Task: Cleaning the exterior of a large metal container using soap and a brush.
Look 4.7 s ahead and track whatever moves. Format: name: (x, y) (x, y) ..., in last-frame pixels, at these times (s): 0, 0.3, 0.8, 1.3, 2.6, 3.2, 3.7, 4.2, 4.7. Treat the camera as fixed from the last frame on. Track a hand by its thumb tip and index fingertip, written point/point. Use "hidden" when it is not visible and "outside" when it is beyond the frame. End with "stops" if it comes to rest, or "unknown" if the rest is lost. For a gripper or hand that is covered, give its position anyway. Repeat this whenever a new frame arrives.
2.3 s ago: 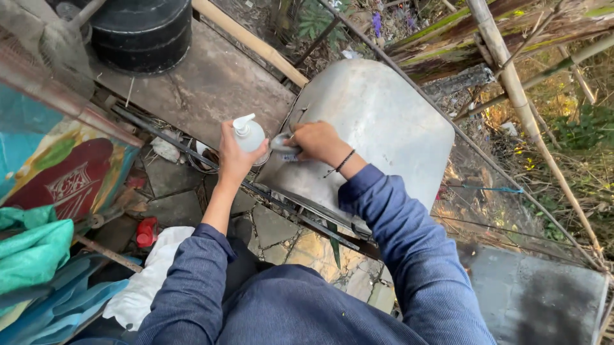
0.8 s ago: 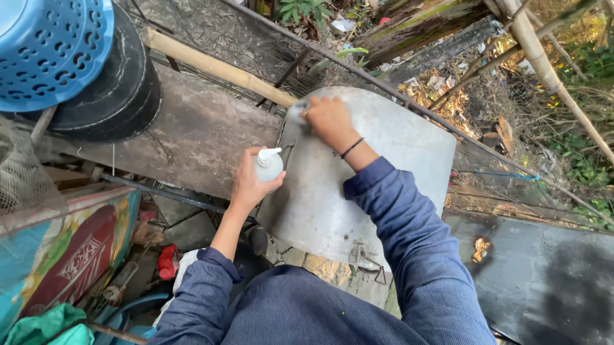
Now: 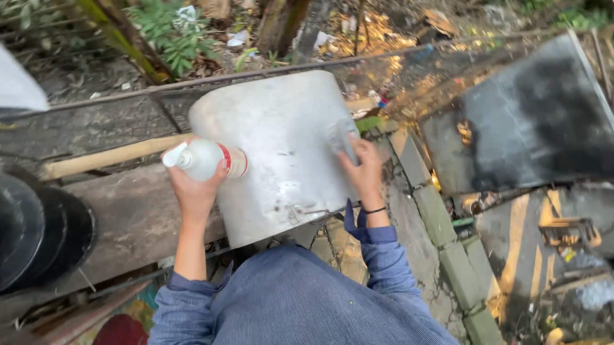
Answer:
white pump soap bottle: (206, 160) (278, 152) (273, 155) (270, 156) (276, 145) (291, 145) (431, 113) (380, 143) (401, 141)
grey scrub brush with red bristles: (343, 142) (332, 150) (354, 154) (324, 170) (304, 145) (403, 148) (388, 160) (387, 158) (383, 153)
left hand: (225, 166)/(186, 148) (297, 160)/(266, 136) (290, 150)/(254, 143) (289, 152)/(252, 146) (295, 149)/(264, 138) (311, 145)/(276, 131) (447, 119)/(421, 96) (389, 146)/(371, 134) (412, 140)/(390, 131)
right hand: (341, 156)/(351, 140) (328, 168)/(329, 144) (355, 172)/(350, 149) (333, 189)/(317, 164) (311, 166)/(298, 141) (396, 155)/(402, 138) (379, 168)/(392, 151) (379, 166)/(402, 149) (384, 155)/(392, 151)

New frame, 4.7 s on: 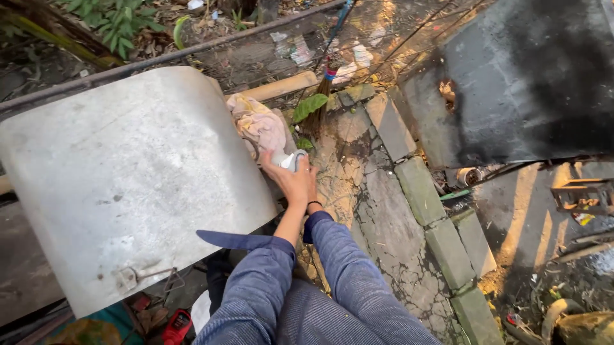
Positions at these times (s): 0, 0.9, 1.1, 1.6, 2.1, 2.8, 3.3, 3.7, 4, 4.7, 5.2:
large metal container: (134, 182) (157, 190) (160, 186) (148, 193) (94, 213) (56, 205) outside outside outside (5, 226) (5, 226)
white pump soap bottle: (286, 162) (321, 162) (321, 162) (321, 162) (321, 162) (321, 162) (321, 162) (321, 162) (321, 162) (321, 162) (280, 179)
grey scrub brush with red bristles: (299, 159) hidden hidden hidden hidden (175, 308) hidden hidden hidden (256, 221) (299, 185)
left hand: (302, 158)/(269, 151) (191, 288)/(181, 273) (194, 305)/(174, 279) (142, 320)/(145, 302) outside outside outside outside outside (190, 319)/(189, 307) (279, 198)/(266, 176)
right hand: (297, 164)/(311, 155) (266, 143)/(263, 142) (269, 152)/(264, 153) (258, 152)/(258, 158) (174, 142)/(182, 152) (19, 193)/(33, 193) outside outside outside (257, 213)/(256, 201) (300, 182)/(304, 163)

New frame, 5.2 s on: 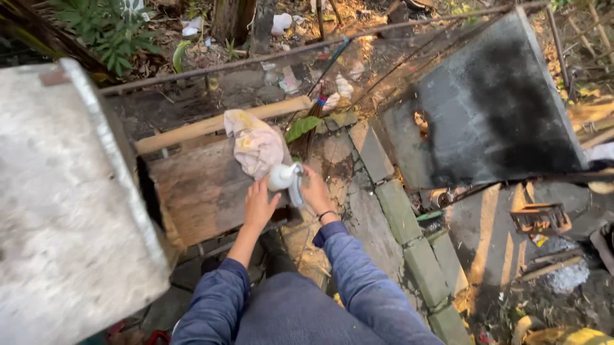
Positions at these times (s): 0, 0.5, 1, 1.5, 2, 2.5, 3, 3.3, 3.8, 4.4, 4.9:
white pump soap bottle: (280, 177) (278, 177) (251, 191) (244, 202) (36, 267) (40, 278) (21, 277) (15, 279) (6, 268) (24, 260) (38, 248)
grey scrub brush with red bristles: (296, 186) (292, 175) (285, 181) (286, 178) (124, 244) (93, 234) (70, 246) (57, 252) (54, 246) (70, 226) (77, 226)
left hand: (280, 196)/(267, 174) (287, 186)/(273, 162) (261, 199)/(242, 178) (267, 219)/(210, 203) (72, 285)/outside (70, 292)/outside (46, 278)/outside (33, 274)/outside outside outside/(8, 242) outside/(25, 228)
right hand: (298, 183)/(302, 164) (285, 190)/(298, 161) (291, 190)/(288, 168) (301, 178)/(280, 166) (151, 223)/(109, 204) (134, 202)/(90, 193) (112, 211)/(67, 203) (100, 216)/(55, 208) (100, 209)/(61, 206) (116, 199)/(81, 193) (123, 200)/(91, 192)

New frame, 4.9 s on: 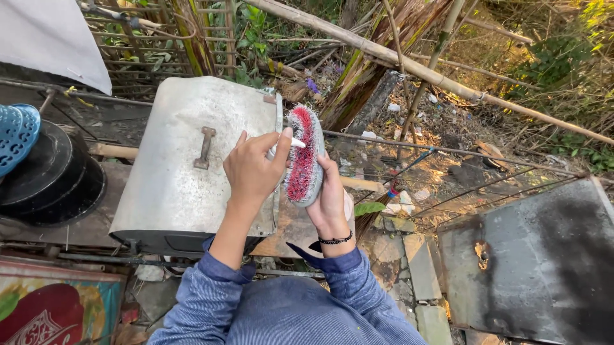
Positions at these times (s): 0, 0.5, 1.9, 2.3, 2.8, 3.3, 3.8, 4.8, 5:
white pump soap bottle: (278, 158) (278, 155) (216, 159) (91, 134) (96, 127) (94, 129) (67, 171) (101, 177) (102, 174)
grey scrub brush with red bristles: (304, 155) (304, 152) (280, 168) (199, 173) (186, 194) (181, 184) (207, 179) (216, 170) (207, 197)
left hand: (287, 132)/(285, 143) (281, 129)/(286, 135) (240, 179)/(198, 139) (130, 150)/(63, 108) (126, 144)/(72, 95) (130, 144)/(66, 103) (117, 167)/(28, 162) (143, 184)/(103, 157) (143, 184)/(104, 154)
right hand: (322, 156)/(304, 146) (322, 154)/(306, 142) (283, 174)/(284, 155) (197, 197)/(196, 169) (187, 221)/(177, 189) (186, 211)/(174, 178) (210, 202)/(203, 172) (220, 195)/(209, 164) (219, 224)/(195, 195)

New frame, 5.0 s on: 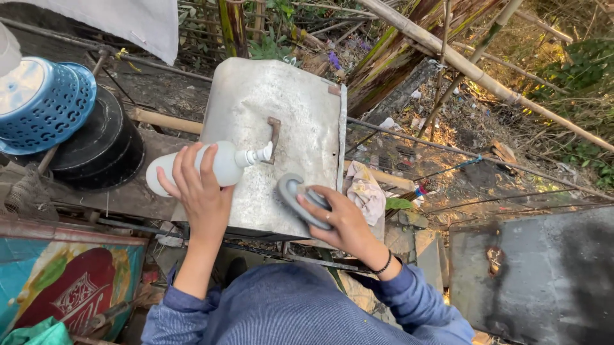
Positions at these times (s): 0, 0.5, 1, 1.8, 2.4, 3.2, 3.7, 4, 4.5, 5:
white pump soap bottle: (203, 167) (203, 167) (202, 167) (203, 170) (202, 171) (206, 169) (208, 155) (220, 139) stops
grey scrub brush with red bristles: (305, 201) (299, 208) (305, 205) (300, 168) (309, 154) (300, 139) (309, 139) (322, 113) (320, 104) (313, 95)
left hand: (234, 178)/(214, 148) (235, 177)/(214, 148) (232, 177)/(212, 146) (231, 178)/(212, 150) (233, 178)/(213, 150) (235, 176)/(217, 147) (235, 172)/(218, 133) (243, 161)/(235, 123) (240, 162)/(228, 127) (242, 162)/(229, 127)
right hand: (312, 229)/(297, 199) (309, 236)/(291, 206) (314, 231)/(297, 207) (301, 195)/(294, 163) (307, 176)/(306, 149) (300, 165)/(299, 134) (305, 165)/(306, 133) (314, 132)/(321, 105) (320, 126)/(317, 96) (315, 119)/(310, 92)

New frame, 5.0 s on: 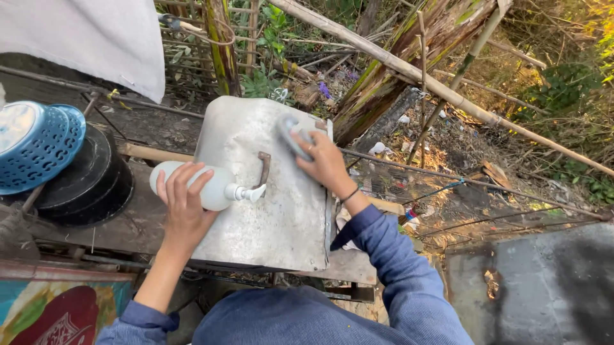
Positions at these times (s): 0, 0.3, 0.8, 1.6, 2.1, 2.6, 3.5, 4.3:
grey scrub brush with red bristles: (296, 137) (293, 122) (278, 118) (282, 108) (263, 97) (249, 97) (263, 136) (297, 148)
left hand: (226, 204)/(211, 174) (225, 197)/(202, 165) (222, 196)/(197, 165) (223, 198)/(197, 167) (221, 197)/(194, 166) (224, 199)/(195, 167) (223, 200)/(194, 170) (217, 197)/(189, 167)
right hand: (299, 159)/(293, 134) (295, 145)/(289, 117) (282, 142)/(275, 115) (287, 131)/(279, 104) (270, 121)/(259, 95) (259, 119)/(247, 97) (286, 153)/(257, 136) (306, 171)/(291, 146)

